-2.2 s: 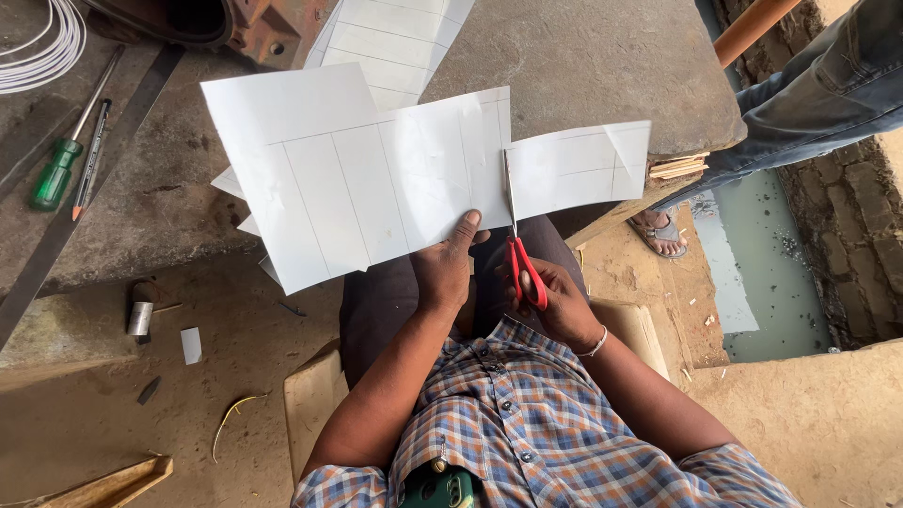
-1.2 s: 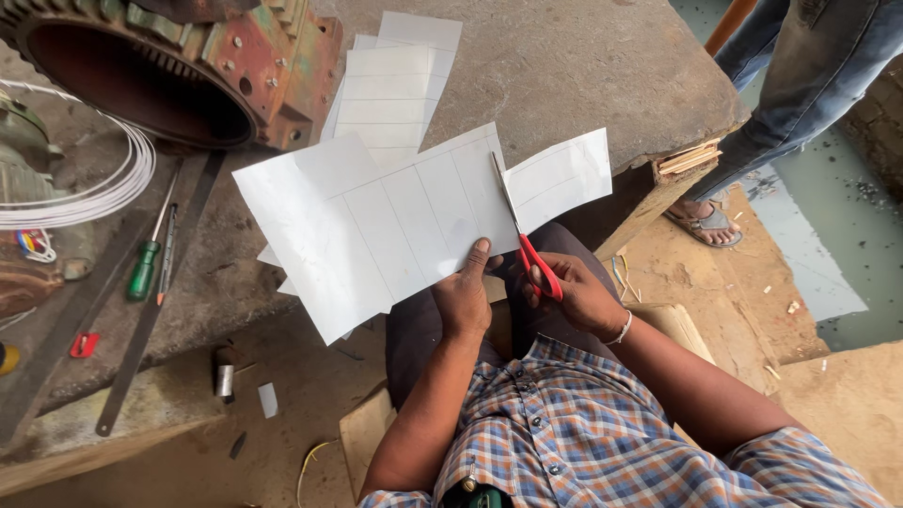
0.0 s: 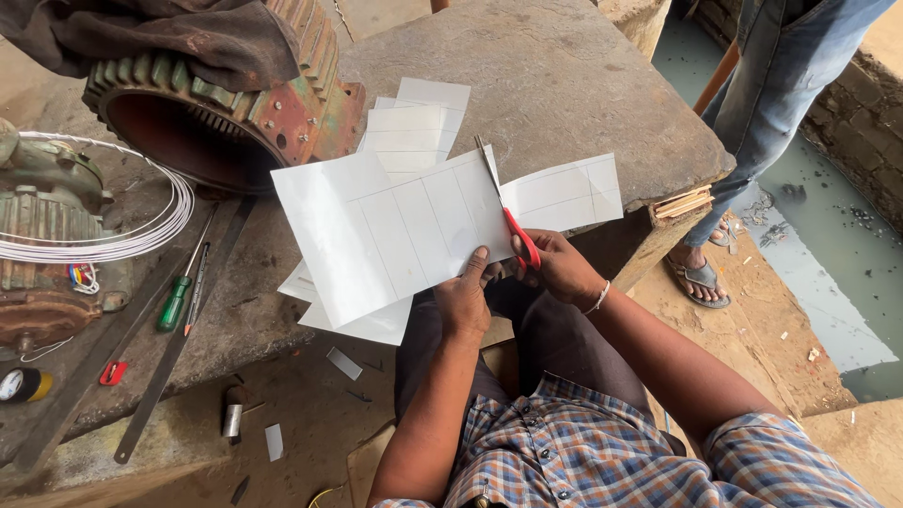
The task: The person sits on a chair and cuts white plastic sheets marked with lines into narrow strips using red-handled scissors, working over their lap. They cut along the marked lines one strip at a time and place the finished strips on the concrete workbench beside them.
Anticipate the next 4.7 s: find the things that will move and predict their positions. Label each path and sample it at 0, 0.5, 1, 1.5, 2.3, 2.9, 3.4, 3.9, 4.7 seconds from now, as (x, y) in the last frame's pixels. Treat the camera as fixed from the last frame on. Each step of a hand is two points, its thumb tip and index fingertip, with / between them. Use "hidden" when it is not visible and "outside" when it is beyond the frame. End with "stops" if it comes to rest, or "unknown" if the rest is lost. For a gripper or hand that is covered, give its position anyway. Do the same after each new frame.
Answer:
red-handled scissors: (508, 214) (539, 174) (549, 248) (556, 270) (561, 348) (559, 343) (559, 341) (563, 340) (580, 341)
large lined white plastic sheet: (395, 229) (398, 231) (471, 254) (448, 238) (430, 235) (452, 236) (449, 237) (452, 231) (478, 241)
left hand: (484, 249)/(473, 239) (476, 277)/(466, 262) (443, 329)/(461, 313) (505, 308)/(497, 296) (498, 287)/(487, 276) (517, 297)/(511, 292) (516, 297)/(513, 291) (522, 302)/(517, 296) (461, 299)/(453, 288)
right hand: (512, 236)/(500, 250) (532, 209)/(525, 210) (534, 297)/(542, 284) (555, 310)/(548, 302) (573, 385)/(560, 378) (568, 378)/(557, 374) (569, 380)/(559, 376) (572, 376)/(565, 374) (594, 379)/(581, 380)

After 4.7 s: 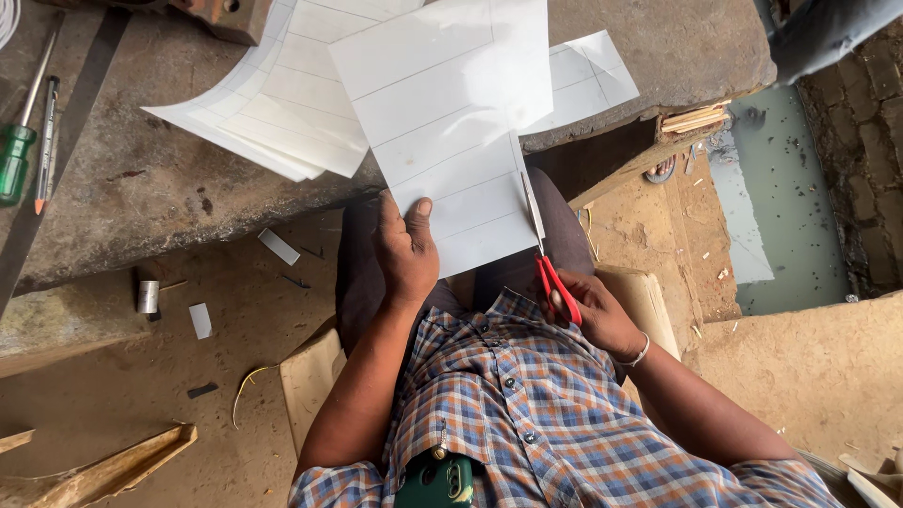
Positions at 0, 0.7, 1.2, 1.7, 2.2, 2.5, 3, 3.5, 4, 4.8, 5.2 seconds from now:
red-handled scissors: (545, 257) (495, 151) (401, 251) (451, 216) (566, 283) (573, 281) (553, 263) (551, 260) stops
large lined white plastic sheet: (451, 130) outside outside (5, 196) (389, 85) (381, 84) (422, 98) (432, 109) (463, 128) (457, 126) (481, 138)
wide white plastic offcut: (587, 79) (521, 94) (379, 175) (345, 185) stops
left hand: (424, 200)/(414, 184) (63, 316)/(44, 285) outside (121, 317)/(60, 301) (373, 170)/(349, 149) (369, 167)/(345, 144) (397, 180)/(372, 153) (410, 187)/(393, 170) (428, 203)/(404, 170) (422, 203)/(399, 170) (437, 217)/(419, 189)
right hand: (552, 298)/(538, 295) (517, 151)/(521, 129) (395, 228)/(402, 213) (453, 249)/(440, 215) (574, 325)/(549, 304) (588, 333)/(577, 289) (590, 305)/(548, 299) (583, 306)/(540, 295) (573, 305)/(539, 287) (562, 302)/(537, 297) (565, 294)/(541, 291)

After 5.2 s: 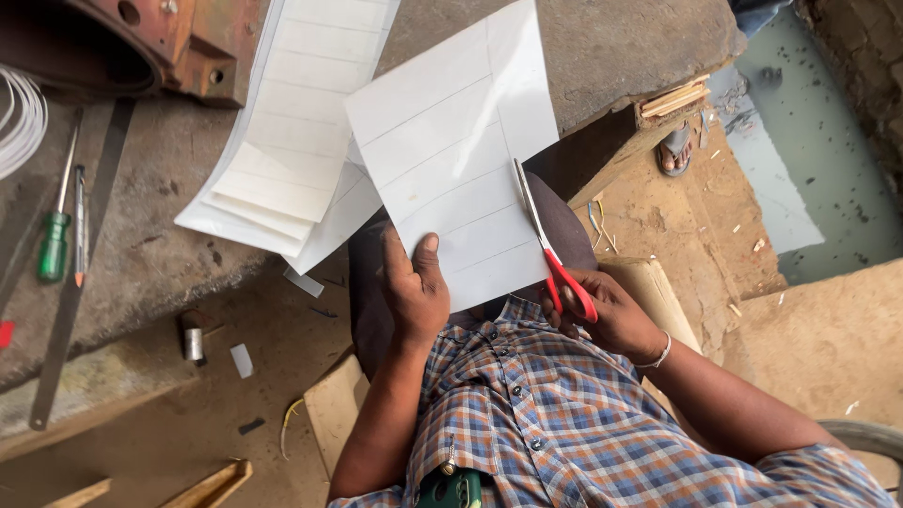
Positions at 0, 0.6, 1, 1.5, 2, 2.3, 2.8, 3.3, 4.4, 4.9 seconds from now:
red-handled scissors: (549, 254) (538, 258) (537, 258) (535, 252) (533, 249) (536, 243) (535, 245) (539, 245) (538, 237) (529, 199)
large lined white plastic sheet: (459, 155) (445, 157) (446, 158) (455, 168) (456, 172) (467, 182) (465, 184) (478, 203) (485, 234) (474, 211)
left hand: (427, 236)/(409, 212) (420, 240)/(393, 209) (424, 246)/(396, 214) (429, 252)/(400, 218) (431, 257)/(403, 223) (439, 262)/(410, 226) (439, 263)/(407, 226) (424, 192)/(419, 176) (437, 225)/(421, 196) (424, 197)/(400, 159)
right hand: (568, 292)/(546, 292) (554, 296)/(539, 299) (547, 296)/(542, 307) (551, 291)/(538, 299) (546, 292)/(539, 304) (550, 285)/(542, 294) (545, 290)/(531, 284) (541, 289)/(541, 300) (545, 281)/(530, 283) (535, 242)/(535, 256)

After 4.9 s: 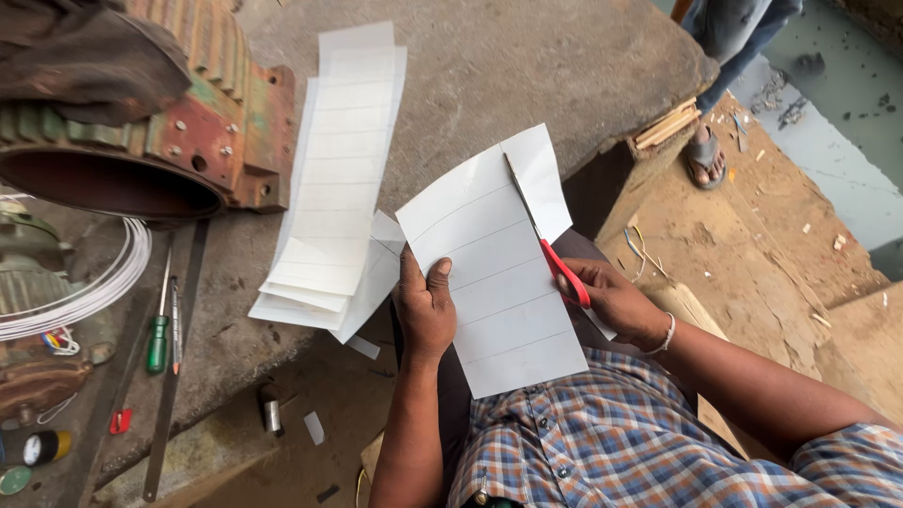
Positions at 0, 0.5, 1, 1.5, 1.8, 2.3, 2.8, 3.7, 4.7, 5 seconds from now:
red-handled scissors: (545, 243) (508, 189) (509, 175) (579, 224) (596, 227) (584, 214) (610, 218) (594, 181) (541, 263) (540, 261)
large lined white plastic sheet: (488, 264) (464, 232) (433, 218) (431, 190) (426, 191) (426, 191) (426, 191) (442, 248) (411, 225) (400, 235)
L-shaped white plastic offcut: hidden (507, 143) (510, 156) (571, 181) (577, 203) (183, 270) (190, 334) stops
left hand: (442, 258)/(417, 229) (416, 217)/(389, 189) (391, 210)/(346, 181) (496, 206)/(478, 140) (505, 221)/(525, 202) (188, 323)/(167, 291) (419, 252)/(401, 239) (514, 268)/(508, 251) (489, 230)/(486, 220) (493, 229)/(496, 219)
right hand: (557, 282)/(561, 295) (523, 219)/(520, 234) (526, 205)/(515, 210) (610, 257)/(586, 247) (644, 261)/(611, 264) (608, 253)/(586, 250) (602, 258)/(594, 248) (584, 230)/(581, 214) (558, 301)/(540, 288) (557, 298)/(542, 290)

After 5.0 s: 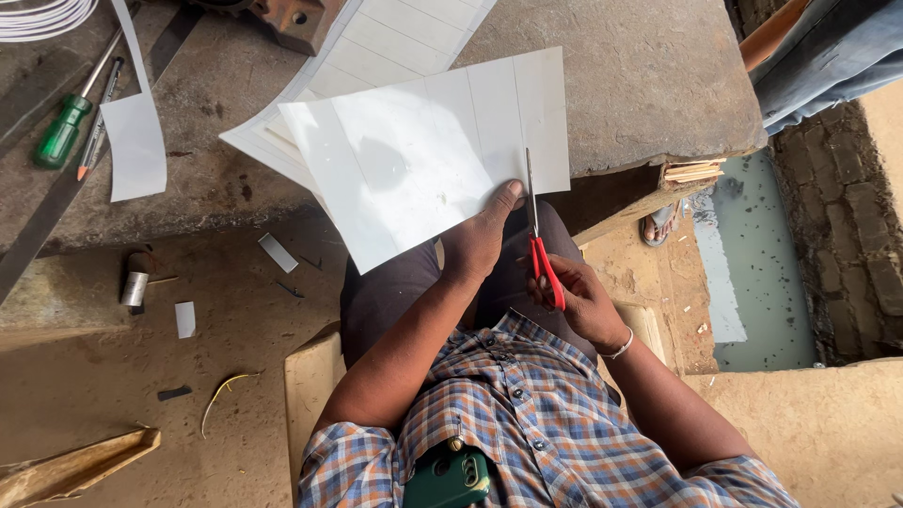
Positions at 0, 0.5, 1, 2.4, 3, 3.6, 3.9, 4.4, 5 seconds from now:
red-handled scissors: (536, 240) (540, 239) (551, 230) (545, 189) (536, 176) (542, 168) (556, 91) (448, 23) (306, 126)
large lined white plastic sheet: (430, 148) (435, 150) (482, 132) (461, 143) (445, 145) (405, 152) (343, 153) (150, 203) (6, 288)
stack of lined white plastic sheets: (374, 56) (374, 56) (374, 56) (374, 56) (374, 56) (374, 56) (374, 56) (402, 45) (365, 56)
left hand: (513, 189)/(514, 181) (516, 189)/(518, 184) (493, 183)/(496, 178) (487, 187)/(483, 175) (479, 189)/(473, 173) (469, 189)/(470, 179) (422, 172)/(434, 157) (265, 187)/(275, 166) (185, 234)/(185, 212)
right hand: (539, 280)/(523, 267) (544, 277)/(527, 269) (549, 268)/(530, 259) (547, 222)/(526, 220) (538, 205)/(529, 225) (553, 200)/(527, 205) (542, 128)/(534, 120) (466, 50)/(466, 31) (352, 151)/(345, 129)

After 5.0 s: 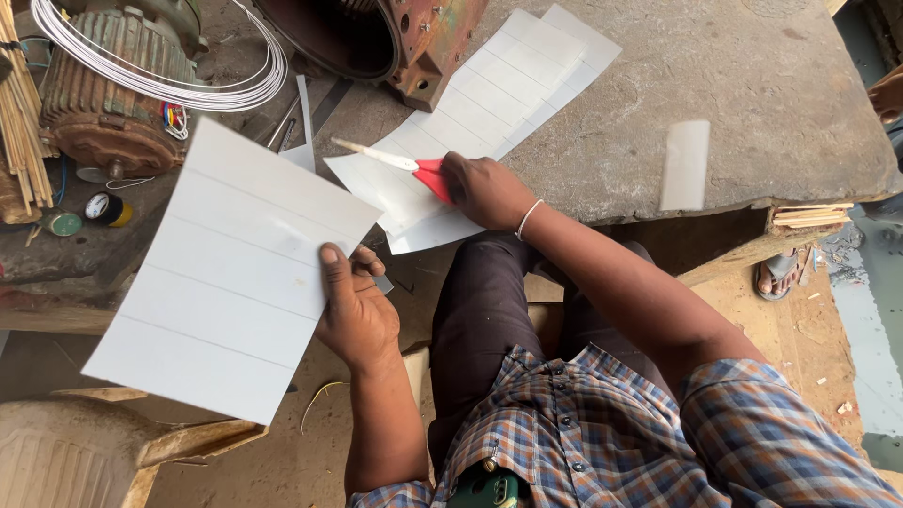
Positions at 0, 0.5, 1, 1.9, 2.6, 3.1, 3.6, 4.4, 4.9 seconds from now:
red-handled scissors: (418, 168) (668, 165) (632, 118) (687, 159) (682, 193) (597, 253) (598, 243) (599, 250) (597, 237)
large lined white plastic sheet: (233, 271) (270, 227) (425, 160) (396, 145) (415, 167) (513, 147) (521, 153) (523, 157) (525, 170)
narrow white plastic strip: (686, 165) (689, 154) (594, 158) (597, 160) (597, 160) hidden hidden hidden hidden
stack of lined white plastic sheets: (473, 113) (405, 143) stops
left hand: (326, 249)/(327, 233) (374, 230)/(370, 216) (504, 192)/(511, 178) (457, 168)/(459, 162) (473, 196)/(466, 182) (569, 187)/(561, 177) (575, 196)/(574, 195) (548, 197)/(548, 194) (548, 210)/(541, 202)
right hand: (454, 189)/(449, 171) (681, 193)/(691, 177) (612, 142)/(609, 132) (665, 203)/(659, 187) (664, 238)/(650, 221) (605, 295)/(585, 279) (605, 285)/(585, 272) (605, 284)/(587, 279) (605, 275)/(583, 269)

